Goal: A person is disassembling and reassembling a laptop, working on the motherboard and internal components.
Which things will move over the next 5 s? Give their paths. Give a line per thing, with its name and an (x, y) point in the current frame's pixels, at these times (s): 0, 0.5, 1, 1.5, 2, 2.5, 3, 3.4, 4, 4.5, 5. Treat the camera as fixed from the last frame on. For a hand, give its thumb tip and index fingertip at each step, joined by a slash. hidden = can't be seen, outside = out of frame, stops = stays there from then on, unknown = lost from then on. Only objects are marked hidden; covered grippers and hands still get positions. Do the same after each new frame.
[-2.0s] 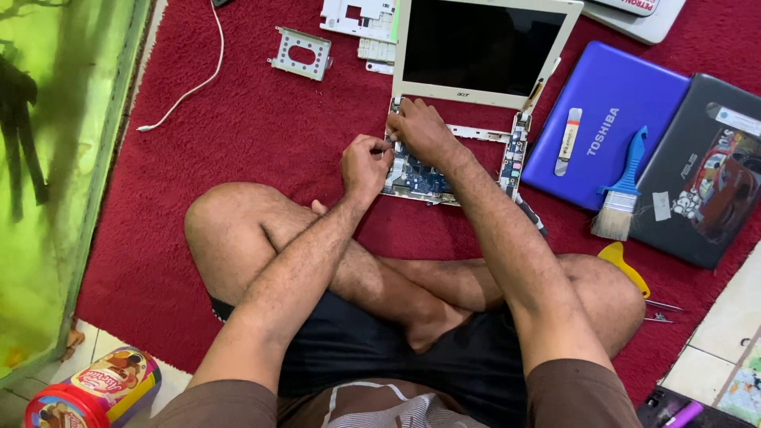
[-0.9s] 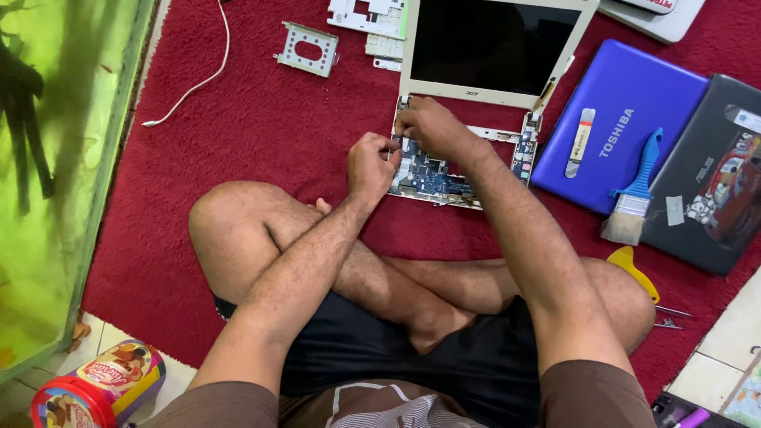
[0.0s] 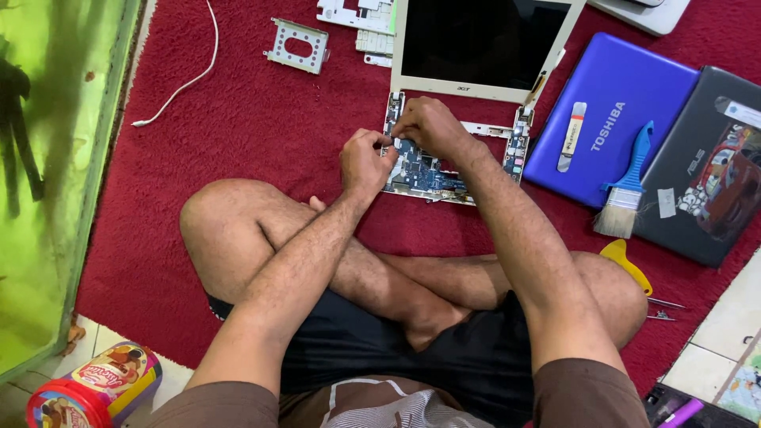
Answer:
left hand: (391, 150)/(390, 144) (391, 150)/(390, 145) (391, 151)/(391, 144) (391, 153)/(392, 144) (388, 154)/(391, 146) (389, 152)/(393, 145) (394, 155)/(396, 146) (391, 150)/(395, 141) (401, 172)/(395, 144) (406, 194)/(411, 181) (415, 189)/(418, 184)
right hand: (397, 138)/(397, 138) (396, 136)/(395, 135) (397, 138)/(397, 136) (395, 136)/(397, 138) (394, 136)/(397, 137) (396, 131)/(397, 138) (395, 134)/(394, 142) (398, 131)/(395, 139) (504, 170)/(497, 155) (449, 215)/(444, 205) (430, 208)/(429, 203)

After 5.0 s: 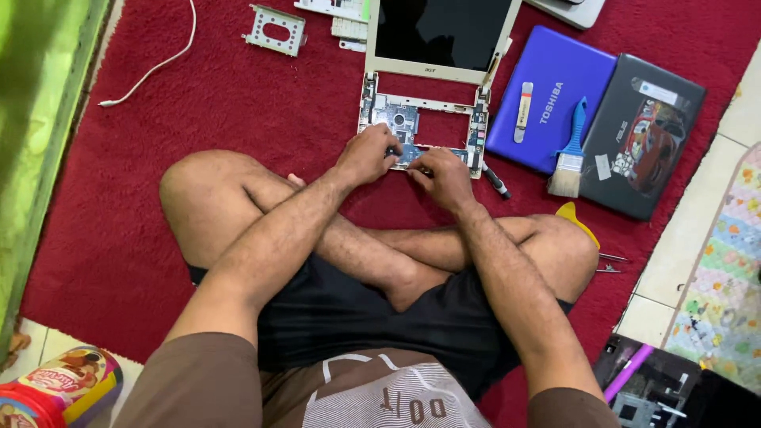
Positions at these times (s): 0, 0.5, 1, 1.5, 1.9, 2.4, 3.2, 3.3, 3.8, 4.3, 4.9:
black and silver precision screwdriver: (495, 181) (495, 181) (495, 181) (495, 181) (495, 181) (495, 181) (495, 181) (495, 181) (495, 181) (495, 181) (491, 163)
right hand: (411, 175)/(410, 170) (411, 173)/(410, 169) (408, 173)/(408, 168) (410, 173)/(412, 169) (409, 173)/(410, 168) (409, 172)/(410, 169) (408, 171)/(411, 170) (408, 170)/(411, 169) (408, 169)/(415, 171) (408, 169)/(414, 173) (492, 161)/(489, 155)

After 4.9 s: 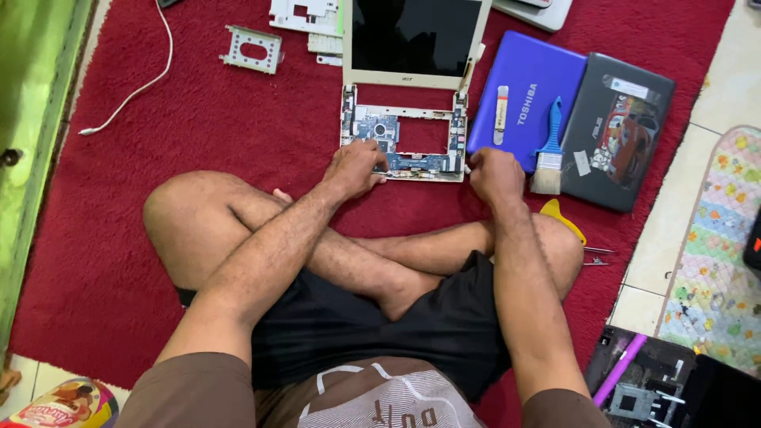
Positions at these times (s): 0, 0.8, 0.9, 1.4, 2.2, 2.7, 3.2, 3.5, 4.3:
black and silver precision screwdriver: (473, 166) (470, 153) (461, 154) (489, 79) (474, 83) (475, 99) (485, 97) stops
brown flat ribbon cable: (467, 75) (467, 75) (467, 75) (467, 75) (458, 94) (452, 106) (460, 106) stops
left hand: (385, 180)/(383, 172) (375, 174)/(390, 163) (375, 174)/(388, 163) (380, 175)/(386, 162) (378, 172)/(396, 159) (532, 180)/(541, 197) (609, 224)/(614, 229) (580, 172)/(580, 174) (444, 132)/(445, 125)
right hand: (474, 164)/(471, 158) (466, 159)/(463, 162) (450, 156)/(453, 153) (476, 82)/(474, 75) (449, 94)/(453, 94) (448, 125)/(452, 106) (452, 122)/(460, 100) stops

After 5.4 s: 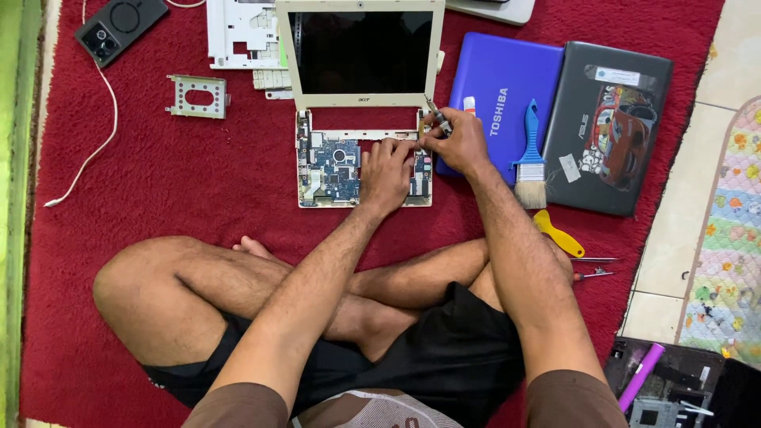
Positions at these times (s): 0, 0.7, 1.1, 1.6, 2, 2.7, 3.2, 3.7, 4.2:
right hand: (422, 141)/(422, 121) (421, 147)/(420, 124) (424, 143)/(422, 124) (424, 142)/(421, 124) (426, 140)/(421, 125) (424, 142)/(422, 125) (421, 146)/(422, 125) (423, 150)/(429, 120) (435, 169)/(425, 154)

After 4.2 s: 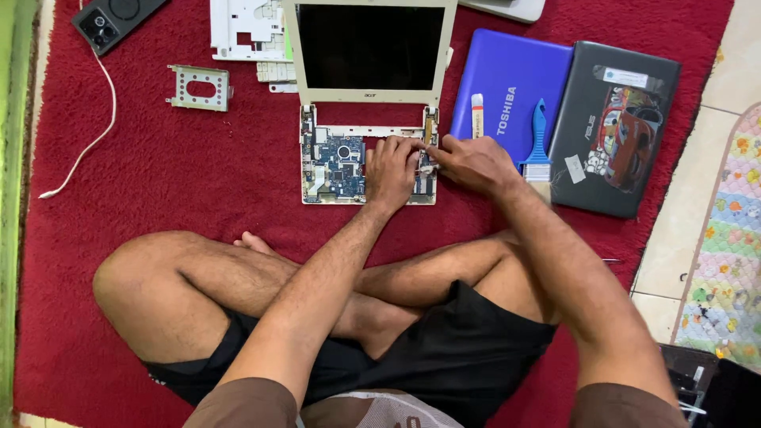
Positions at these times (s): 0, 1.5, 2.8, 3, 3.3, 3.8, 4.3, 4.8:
black and silver precision screwdriver: hidden (433, 134) (400, 153) (397, 156) (387, 162) (377, 161) (383, 172) (399, 167)
flat metal pry tool with white label: (478, 122) (497, 137) (485, 137) stops
left hand: (417, 154)/(421, 148) (423, 170)/(423, 146) (246, 134)/(243, 134) (238, 136)/(237, 140) (262, 143)/(258, 145) (356, 151)/(358, 152) (356, 153)/(356, 151) (361, 166)/(362, 164)
right hand: (440, 168)/(430, 153) (431, 145)/(430, 126) (399, 164)/(396, 145) (396, 167)/(394, 146) (387, 173)/(393, 159) (388, 175)/(389, 161) (389, 180)/(391, 168) (394, 176)/(404, 164)

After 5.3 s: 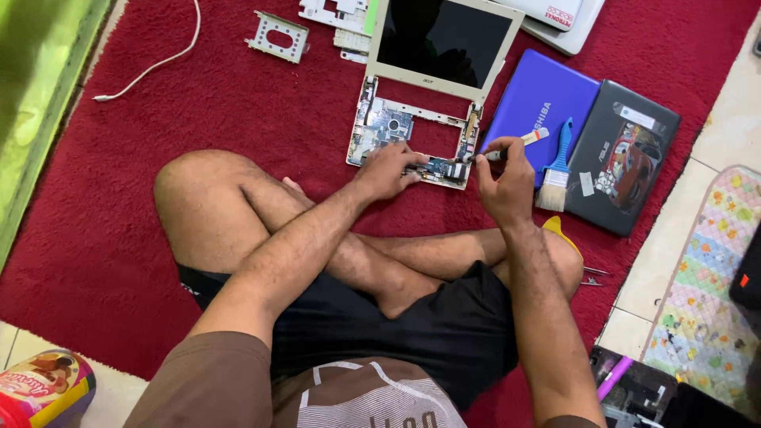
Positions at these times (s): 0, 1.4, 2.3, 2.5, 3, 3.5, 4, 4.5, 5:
black and silver precision screwdriver: (490, 156) (461, 179) (458, 182) (458, 181) (460, 181) (462, 179) (460, 180) stops
left hand: (417, 178)/(424, 163) (403, 162)/(412, 148) (399, 174)/(407, 164) (403, 174)/(405, 167) (406, 172)/(404, 168) (406, 174)/(407, 175) (414, 174)/(408, 175) (409, 180)/(408, 176) (389, 152)/(393, 146)
right hand: (481, 155)/(493, 147) (455, 176)/(463, 174) (452, 180)/(449, 159) stops

